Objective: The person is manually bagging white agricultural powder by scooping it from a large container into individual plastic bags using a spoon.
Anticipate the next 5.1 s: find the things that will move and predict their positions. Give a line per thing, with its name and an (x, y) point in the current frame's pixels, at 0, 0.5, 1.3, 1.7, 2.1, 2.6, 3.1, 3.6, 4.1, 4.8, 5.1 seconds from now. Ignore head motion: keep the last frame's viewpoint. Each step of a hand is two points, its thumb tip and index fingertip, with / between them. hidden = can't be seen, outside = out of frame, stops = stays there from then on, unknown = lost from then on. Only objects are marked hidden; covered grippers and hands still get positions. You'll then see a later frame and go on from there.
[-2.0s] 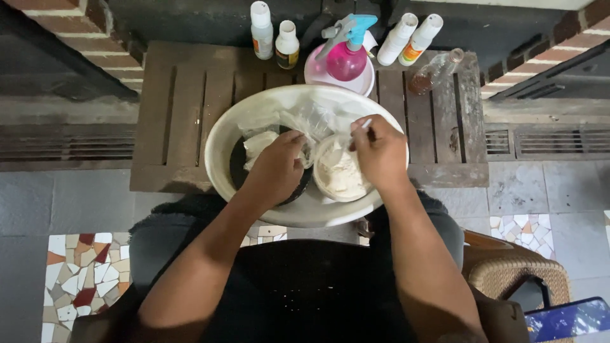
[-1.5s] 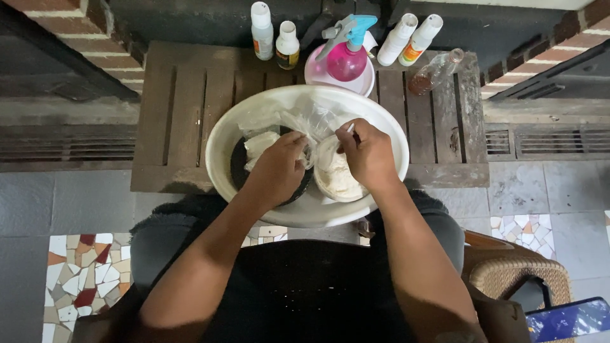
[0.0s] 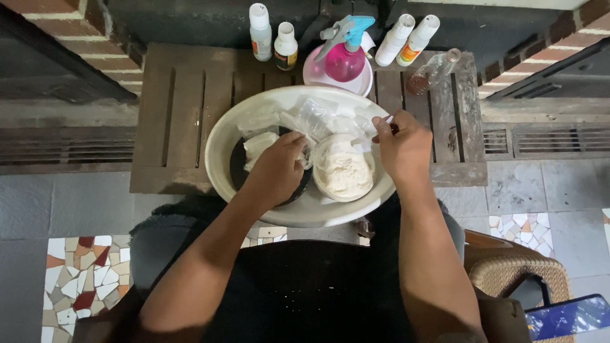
white plastic spoon: (370, 133) (367, 136) (370, 136) (358, 136) (358, 134) (349, 138) (348, 140) (355, 138) (358, 136) (360, 136) (349, 136)
right hand: (376, 120)/(382, 133) (366, 126)/(374, 138) (384, 123)/(381, 128) (371, 125)/(368, 130) (374, 121)/(368, 128) (353, 126)/(352, 131) (351, 130)/(350, 135) (367, 124)/(366, 129) (373, 125)/(369, 129) (385, 122)/(377, 125) (370, 123)/(359, 129)

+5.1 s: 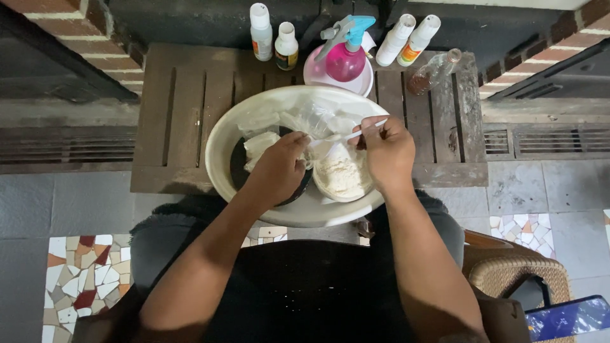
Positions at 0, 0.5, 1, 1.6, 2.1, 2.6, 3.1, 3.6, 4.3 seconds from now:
white plastic spoon: (349, 136) hidden hidden (355, 132) (349, 137) (357, 136) (354, 141) (355, 141) (364, 135)
right hand: (370, 123)/(360, 128) (318, 156)/(313, 154) (326, 149)/(322, 146) (363, 119)/(359, 126) (358, 122)/(354, 128) (368, 121)/(364, 129) (361, 125)/(359, 132) (364, 123)/(361, 131) (392, 118)/(382, 119)

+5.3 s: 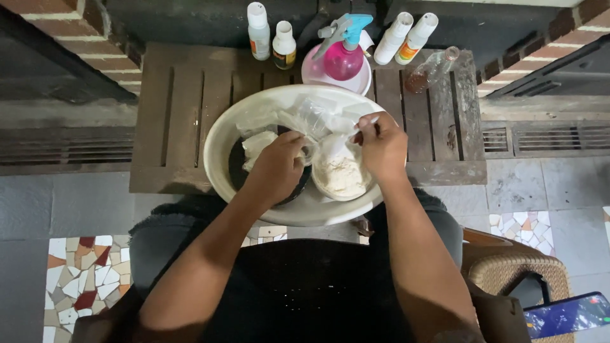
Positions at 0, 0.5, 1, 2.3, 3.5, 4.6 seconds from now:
white plastic spoon: (352, 135) (348, 139) (349, 139) hidden (363, 149) (359, 163)
small clear plastic bag: (307, 152) (306, 150) (307, 150) (307, 153) (297, 156) (299, 168)
left hand: (296, 159)/(304, 142) (300, 159)/(304, 141) (298, 160)/(306, 141) (300, 162)/(307, 140) (286, 165)/(290, 143) (290, 175)/(294, 151)
right hand: (364, 120)/(360, 127) (356, 124)/(351, 133) (359, 125)/(354, 133) (315, 159)/(309, 158) (368, 141)/(367, 142) (366, 154)/(365, 162)

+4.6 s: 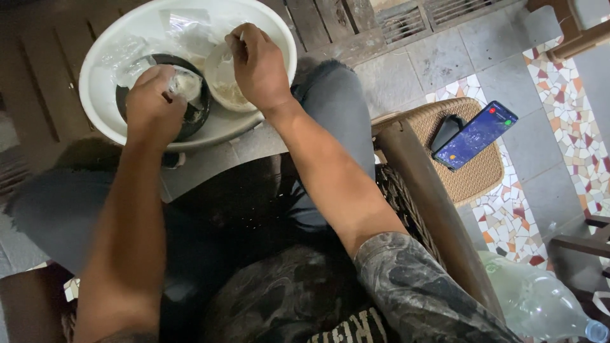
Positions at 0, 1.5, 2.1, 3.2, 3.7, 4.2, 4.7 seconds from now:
white plastic spoon: (232, 53) (240, 54) (239, 57) (241, 59) (247, 56) (247, 56) (257, 52)
left hand: (175, 94)/(172, 70) (182, 97)/(177, 74) (184, 99)/(179, 75) (183, 99)/(180, 74) (183, 99)/(179, 74) (184, 100)/(180, 73) (190, 99)/(183, 71)
right hand: (233, 40)/(237, 50) (239, 46)/(241, 52) (241, 47)/(242, 48) (248, 49)/(248, 51) (254, 43)/(254, 49) (252, 44)/(253, 47) (269, 33)/(264, 35)

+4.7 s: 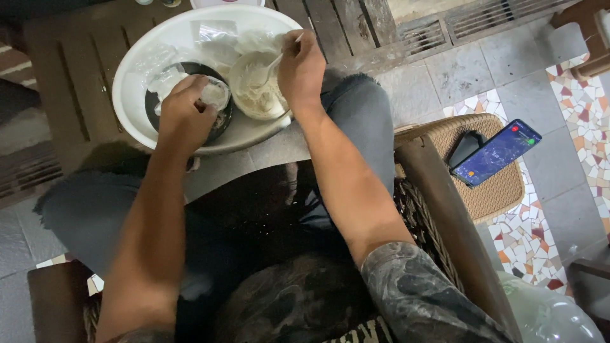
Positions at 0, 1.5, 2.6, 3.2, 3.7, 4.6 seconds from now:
white plastic spoon: (277, 60) (248, 40) (260, 22) (260, 16) (261, 25) (262, 26)
small clear plastic bag: (214, 94) (219, 74) (214, 69) (213, 59) (211, 59) (216, 66)
left hand: (211, 105)/(206, 78) (213, 78)/(219, 61) (213, 73)/(213, 50) (211, 70)/(217, 52) (208, 69)/(214, 51) (216, 74)/(221, 57)
right hand: (290, 42)/(285, 44) (244, 19)/(248, 32) (259, 3)/(260, 8) outside/(259, 3) (263, 5)/(262, 12) (264, 6)/(263, 15)

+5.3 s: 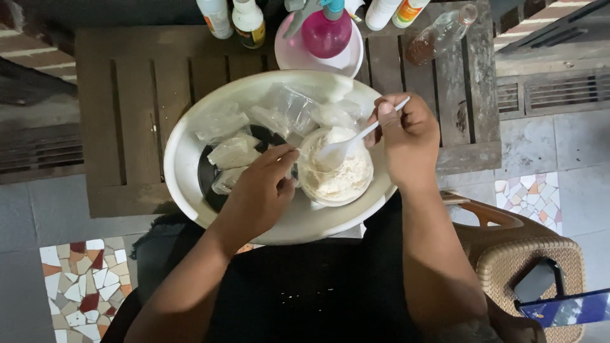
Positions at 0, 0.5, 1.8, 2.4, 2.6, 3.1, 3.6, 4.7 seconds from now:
white plastic spoon: (361, 134) hidden (338, 132) (343, 131) (355, 133) (342, 138) (328, 144) (339, 134)
left hand: (290, 181)/(297, 154) (289, 176)/(295, 150) (282, 174)/(290, 146) (281, 174)/(288, 149) (282, 173)/(290, 148) (285, 173)/(291, 147) (281, 170)/(283, 145) (279, 172)/(284, 145)
right hand: (389, 103)/(377, 108) (298, 166)/(295, 166) (345, 110)/(339, 123) (354, 110)/(348, 117) (376, 102)/(369, 108) (299, 160)/(295, 160) (330, 131)/(326, 136) (346, 118)/(340, 124)

